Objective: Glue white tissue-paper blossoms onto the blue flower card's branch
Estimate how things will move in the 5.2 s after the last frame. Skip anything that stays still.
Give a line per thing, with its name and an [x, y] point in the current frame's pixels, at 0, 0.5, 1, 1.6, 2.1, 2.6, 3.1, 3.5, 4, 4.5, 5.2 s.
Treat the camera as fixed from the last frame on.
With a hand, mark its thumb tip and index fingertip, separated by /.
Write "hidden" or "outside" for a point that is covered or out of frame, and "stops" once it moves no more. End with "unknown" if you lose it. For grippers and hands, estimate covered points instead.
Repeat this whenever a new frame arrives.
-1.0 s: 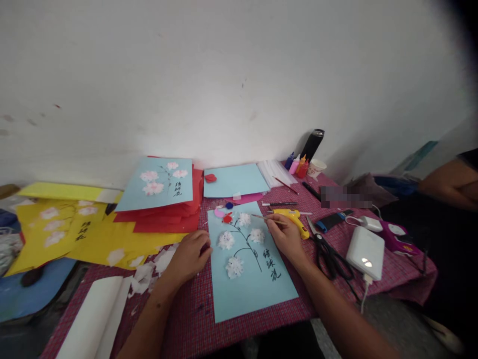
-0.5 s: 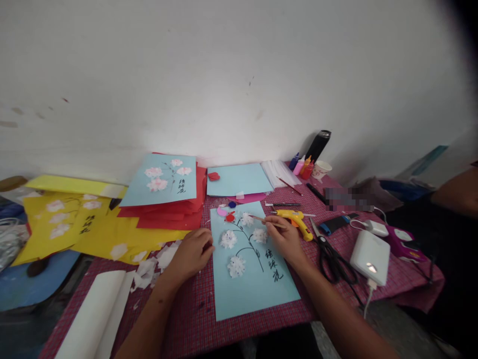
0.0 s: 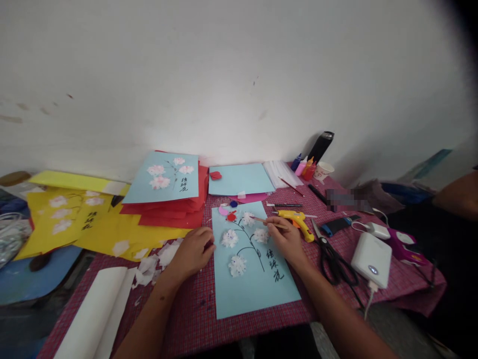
thin paintbrush: [262, 219] [264, 210] [256, 211] [257, 212] [256, 213] [254, 213] [258, 213] [259, 217] [260, 219] [258, 219] [242, 203]
right hand: [270, 225]/[266, 224] [269, 212]/[268, 214] [261, 209]/[260, 211] [263, 210]/[262, 213] [261, 211]/[258, 214] [261, 212]/[257, 215] [260, 215]/[257, 217] [262, 220]/[259, 222] [266, 221]/[262, 222] [263, 221]/[260, 223] [244, 203]/[241, 203]

